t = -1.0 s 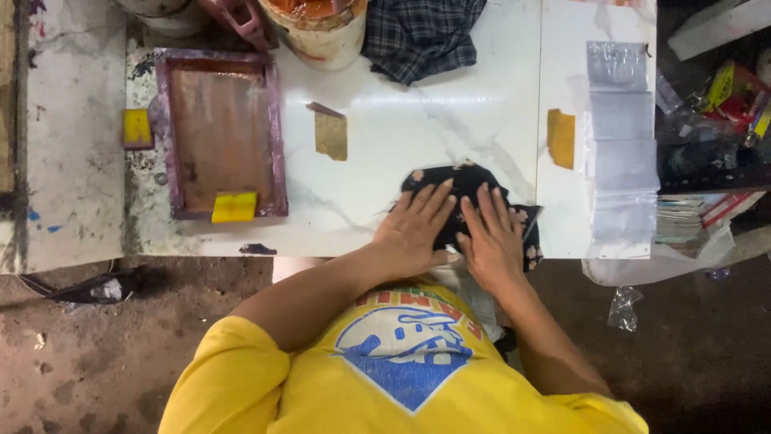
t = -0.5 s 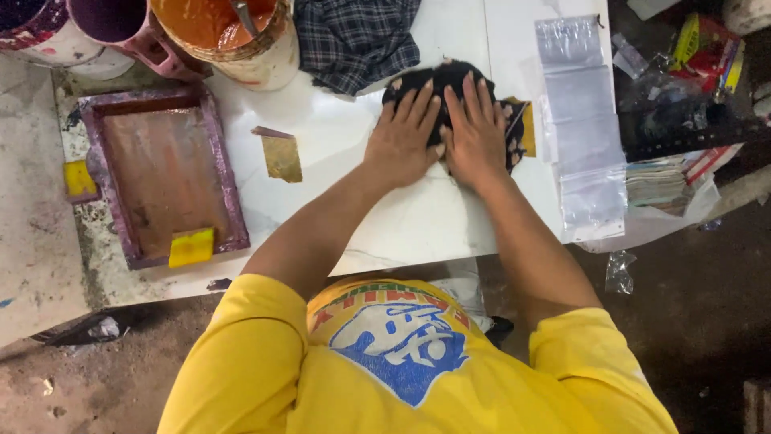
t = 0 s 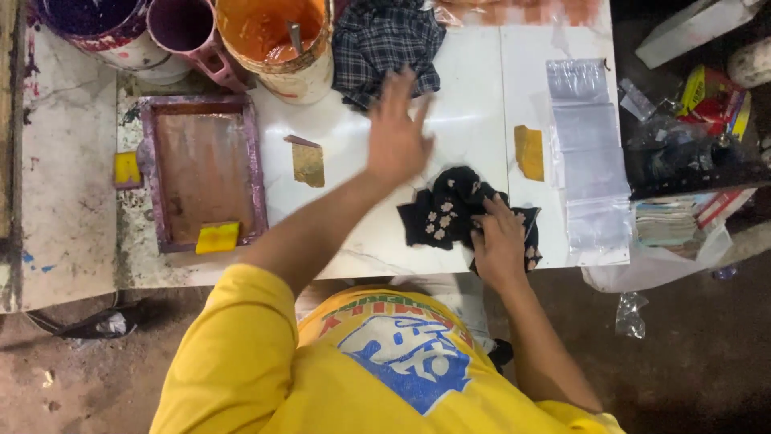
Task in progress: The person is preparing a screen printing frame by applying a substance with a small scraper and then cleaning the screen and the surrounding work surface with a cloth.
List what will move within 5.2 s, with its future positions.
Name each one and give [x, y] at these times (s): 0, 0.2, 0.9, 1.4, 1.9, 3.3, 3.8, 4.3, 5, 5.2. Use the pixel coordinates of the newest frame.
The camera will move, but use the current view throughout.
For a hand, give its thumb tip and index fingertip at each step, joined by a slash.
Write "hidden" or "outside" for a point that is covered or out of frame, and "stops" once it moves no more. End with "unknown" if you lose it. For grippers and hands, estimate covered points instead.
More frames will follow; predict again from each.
black floral cloth: [464, 217] [479, 221] [498, 217] [503, 202] [480, 212] [507, 213] [507, 213] [489, 220] [515, 216] [518, 217]
dark plaid cloth: [385, 48] [391, 46] [404, 57] [415, 134] [408, 131] [437, 140] [375, 168] [402, 145] [366, 209] [416, 165]
bucket of orange ink: [279, 42] [279, 42] [279, 42] [318, 63] [308, 45] [272, 24] stops
left hand: [429, 136]/[429, 97] [420, 122]/[400, 70] [415, 88]/[387, 41] [433, 147]/[411, 120] [395, 96]/[399, 86] [341, 107]/[337, 88] [408, 205]/[386, 158] [433, 178]/[405, 134] [398, 236]/[364, 193] [443, 196]/[416, 148]
right hand: [475, 230]/[475, 216] [489, 230]/[487, 215] [511, 231]/[506, 221] [523, 227]/[511, 230] [508, 221]/[507, 217] [431, 181]/[425, 147] [410, 223]/[424, 184] [486, 218]/[491, 202] [541, 216]/[538, 205] [543, 217]/[541, 206]

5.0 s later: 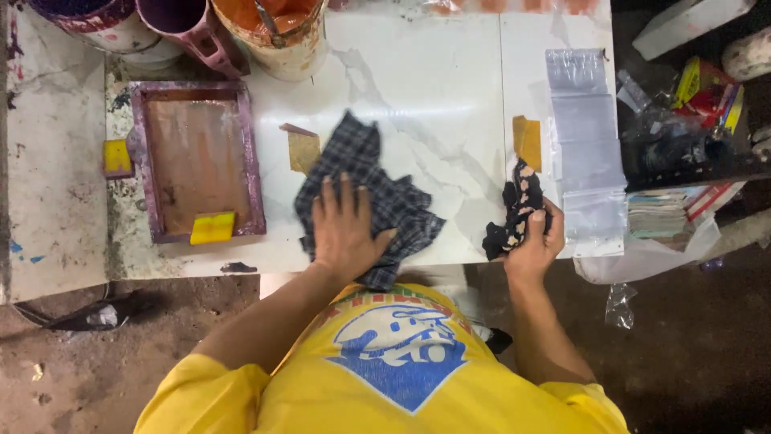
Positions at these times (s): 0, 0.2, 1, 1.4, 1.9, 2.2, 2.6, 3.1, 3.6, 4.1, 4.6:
black floral cloth: [516, 211] [518, 212] [523, 209] [447, 127] [478, 183] [449, 85] [362, 49] [379, 34] stops
dark plaid cloth: [365, 203] [416, 159] [412, 211] [409, 205] [389, 77] [376, 36] [419, 78] stops
left hand: [397, 229]/[363, 186] [442, 190]/[416, 142] [432, 245]/[423, 198] [430, 227]/[418, 184] [414, 154]/[403, 133] [395, 113]/[375, 79] [391, 184]/[372, 145] [398, 190]/[382, 150] [411, 133]/[393, 95] [404, 155]/[378, 114] [405, 155]/[382, 119]
right hand: [539, 211]/[536, 200] [541, 213]/[539, 202] [565, 195]/[538, 185] [473, 92]/[470, 110] [523, 162]/[507, 171] [471, 70]/[474, 57] [363, 79]/[369, 23] [521, 180]/[525, 177] [598, 190]/[622, 190] [626, 195]/[629, 197] [635, 189]/[638, 195]

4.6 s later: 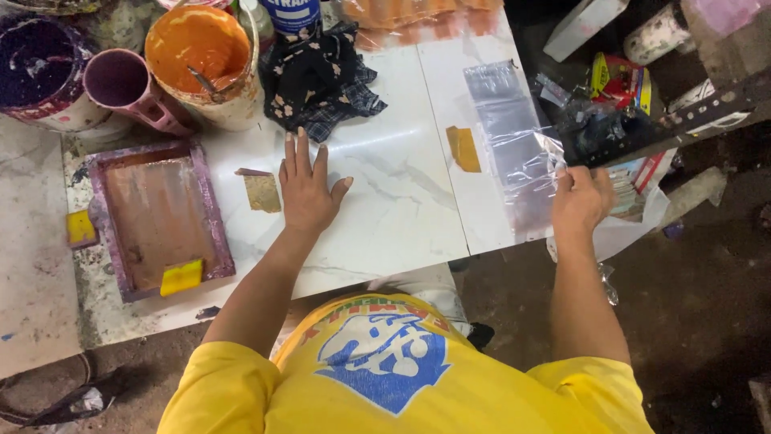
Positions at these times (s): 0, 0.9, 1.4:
left hand: [351, 178]/[325, 149] [533, 210]/[509, 162] [508, 166]/[502, 159]
right hand: [565, 171]/[569, 176] [535, 163]/[527, 168] [525, 167]/[512, 179]

